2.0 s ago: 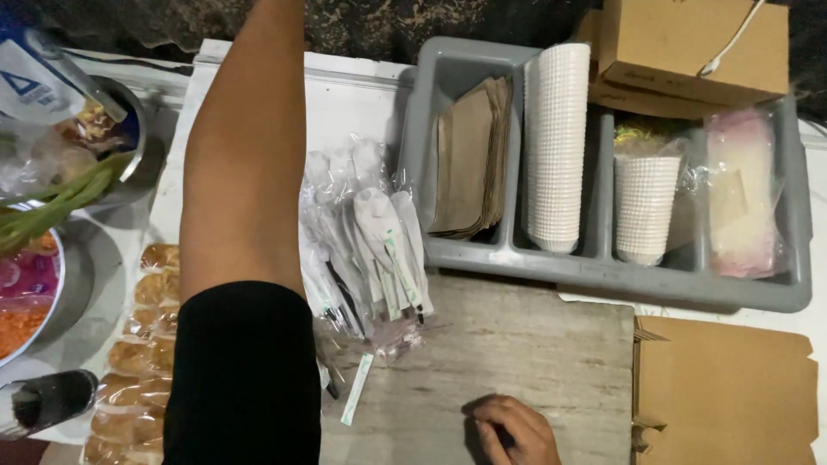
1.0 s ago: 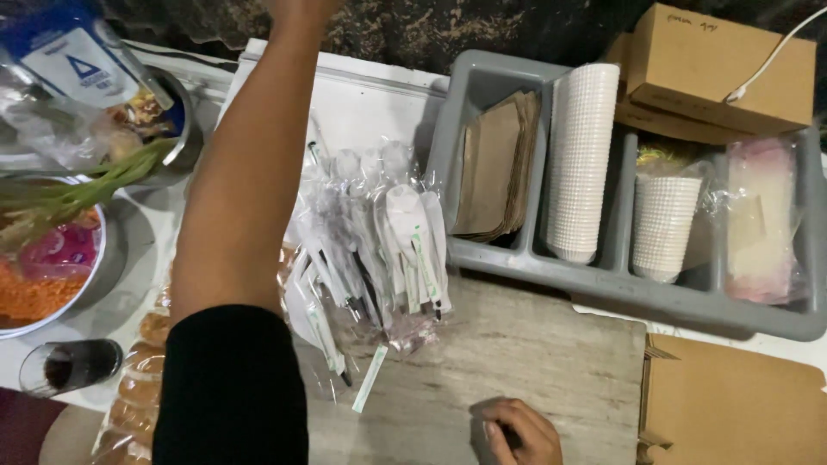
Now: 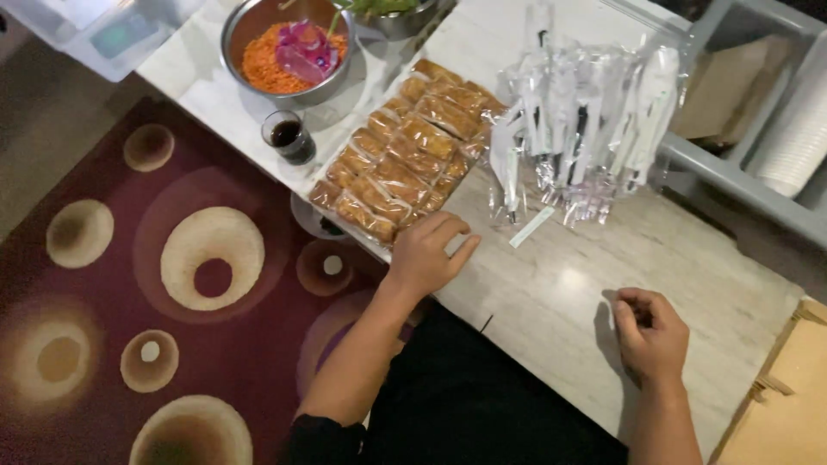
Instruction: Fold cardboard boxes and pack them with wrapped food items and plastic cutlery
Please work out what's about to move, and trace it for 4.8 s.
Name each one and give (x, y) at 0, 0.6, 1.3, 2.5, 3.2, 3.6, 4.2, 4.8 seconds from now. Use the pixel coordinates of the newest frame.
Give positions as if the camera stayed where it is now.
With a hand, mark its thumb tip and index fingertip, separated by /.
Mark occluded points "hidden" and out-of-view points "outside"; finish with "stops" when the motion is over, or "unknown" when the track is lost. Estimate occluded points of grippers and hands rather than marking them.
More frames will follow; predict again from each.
brown cardboard food box: (788, 400) (788, 400) (788, 400) (815, 430) outside (781, 352) (625, 267) (607, 272)
left hand: (473, 235)/(465, 231) (505, 251)/(477, 267) (628, 352)/(640, 335) (621, 353)/(628, 338) outside (684, 358)/(704, 345) (587, 278)/(599, 280) (579, 297)/(584, 269)
right hand: (616, 306)/(621, 297) (682, 362)/(694, 353) (712, 452)/outside outside outside outside (675, 375)/(681, 367) (640, 358)/(650, 347)

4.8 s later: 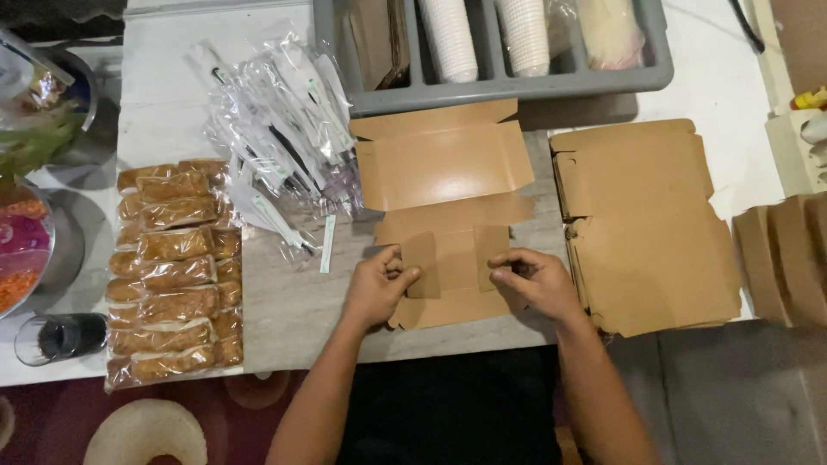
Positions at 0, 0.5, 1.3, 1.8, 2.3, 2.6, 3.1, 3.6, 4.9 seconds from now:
brown cardboard food box: (446, 217) (470, 208) (443, 183) (447, 188) (442, 190) (442, 190) (448, 194) (443, 201) (442, 225)
left hand: (416, 276)/(405, 248) (414, 274)/(392, 247) (484, 238)/(478, 250) (484, 252)/(485, 247) (487, 257)/(482, 254) (487, 258)/(479, 258) (490, 263)/(487, 258) (494, 313)/(496, 260) (496, 280)/(490, 272)
right hand: (493, 278)/(493, 263) (504, 267)/(514, 245) (505, 284)/(496, 268) (500, 273)/(514, 275) (501, 267)/(516, 270) (499, 267)/(513, 267) (504, 275)/(506, 261) (486, 291)/(499, 259) (502, 252)/(520, 232)

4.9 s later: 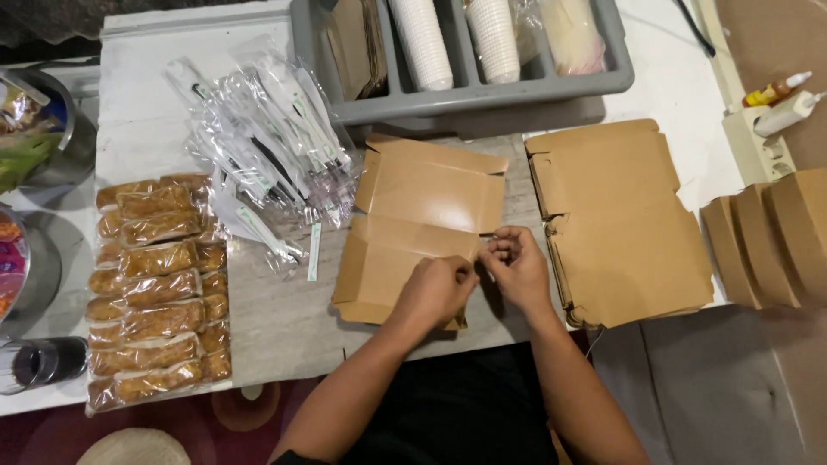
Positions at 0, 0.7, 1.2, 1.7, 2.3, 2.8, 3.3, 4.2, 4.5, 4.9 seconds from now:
brown cardboard food box: (420, 232) (411, 240) (411, 241) (413, 248) (424, 243) (447, 245) (470, 228) (492, 253) (487, 252) (510, 231)
left hand: (475, 283)/(469, 276) (454, 281)/(455, 272) (459, 289)/(457, 266) (464, 293)/(473, 275) (461, 294)/(461, 269) (388, 271)/(367, 248) (414, 271)/(415, 262) (446, 295)/(462, 273) (441, 283)/(458, 277) (439, 299)/(434, 269)
right hand: (480, 256)/(497, 235) (465, 270)/(461, 270) (478, 278)/(467, 272) (463, 287)/(466, 268) (476, 269)/(479, 253) (505, 241)/(534, 208) (434, 307)/(438, 282) (468, 298)/(473, 282) (455, 300)/(469, 272) (477, 261)/(490, 253)

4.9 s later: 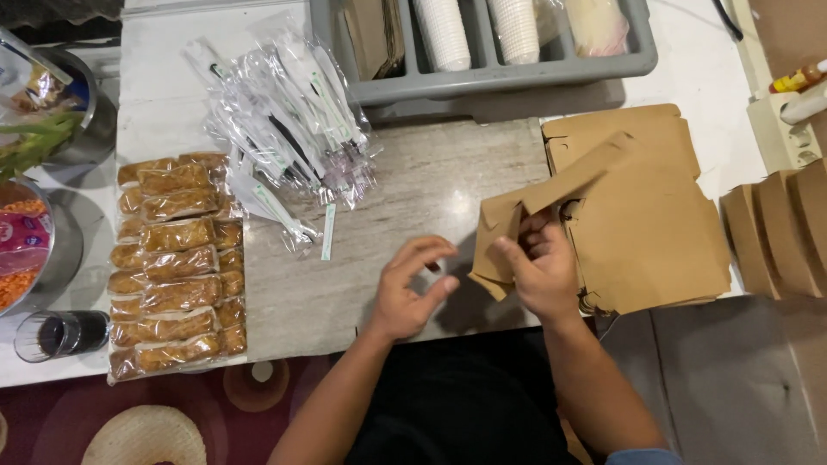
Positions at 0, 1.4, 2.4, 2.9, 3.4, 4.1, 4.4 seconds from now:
brown cardboard food box: (530, 213) (506, 234) (456, 248) (463, 244) (455, 268) (437, 255) (398, 247)
left hand: (458, 277)/(455, 247) (481, 289)/(451, 221) (394, 249)/(391, 231) (381, 233)/(400, 233) (403, 244)/(406, 242) (505, 303)/(485, 273) (471, 279)/(457, 281)
right hand: (496, 242)/(509, 235) (494, 266)/(484, 250) (516, 250)/(537, 209) (539, 223)/(558, 178) (522, 231)/(535, 225) (501, 278)/(519, 278) (476, 284)/(485, 284)

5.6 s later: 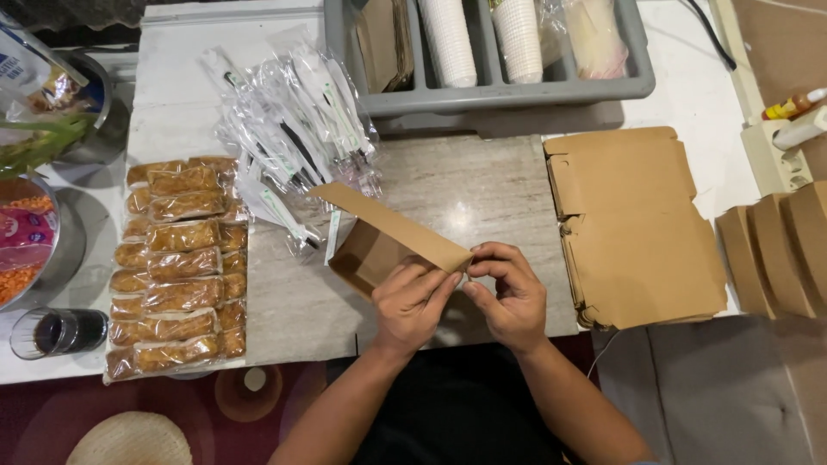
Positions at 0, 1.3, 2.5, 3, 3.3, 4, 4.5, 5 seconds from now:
brown cardboard food box: (388, 248) (395, 283) (407, 269) (421, 265) (458, 265) (502, 237) (529, 240) (530, 244)
left hand: (458, 270)/(461, 268) (450, 298)/(447, 304) (479, 291)/(478, 304) (467, 290)/(463, 315) (405, 259)/(379, 261) (428, 263)/(427, 251) (465, 283)/(466, 278) (466, 278)/(466, 274)
right hand: (464, 282)/(471, 271) (464, 307)/(474, 288) (480, 298)/(488, 286) (483, 288)/(500, 276) (534, 262)/(552, 257) (511, 305)/(514, 282) (487, 282)/(496, 275) (483, 277)/(487, 284)

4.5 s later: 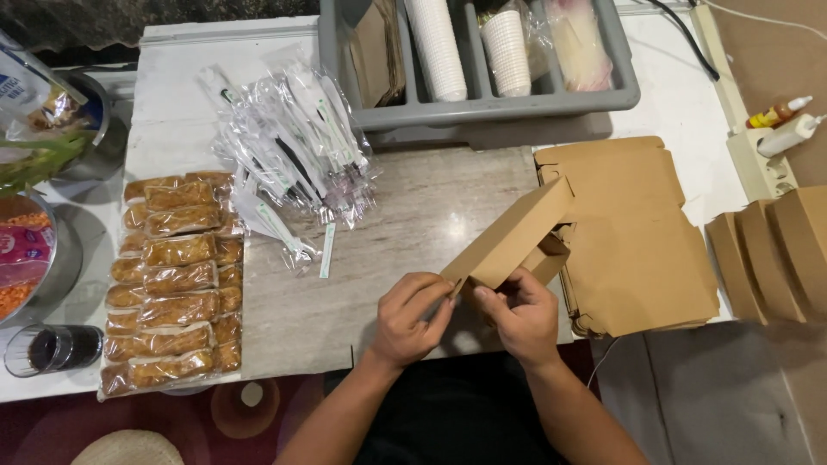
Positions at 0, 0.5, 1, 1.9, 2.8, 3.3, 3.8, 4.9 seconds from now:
brown cardboard food box: (514, 248) (514, 252) (516, 252) (515, 251) (454, 244) (443, 268) (443, 267) (447, 230)
left hand: (452, 292)/(453, 287) (452, 286)/(452, 283) (454, 280)/(455, 283) (460, 289)/(458, 285) (382, 255)/(375, 239) (402, 289)/(361, 219) (367, 230)/(369, 227) (390, 238)/(388, 221)
right hand: (475, 291)/(484, 283) (471, 286)/(475, 292) (469, 284)/(474, 286) (477, 288)/(477, 289) (511, 276)/(532, 247) (508, 288)/(517, 249) (509, 297)/(518, 259) (499, 283)/(503, 264)

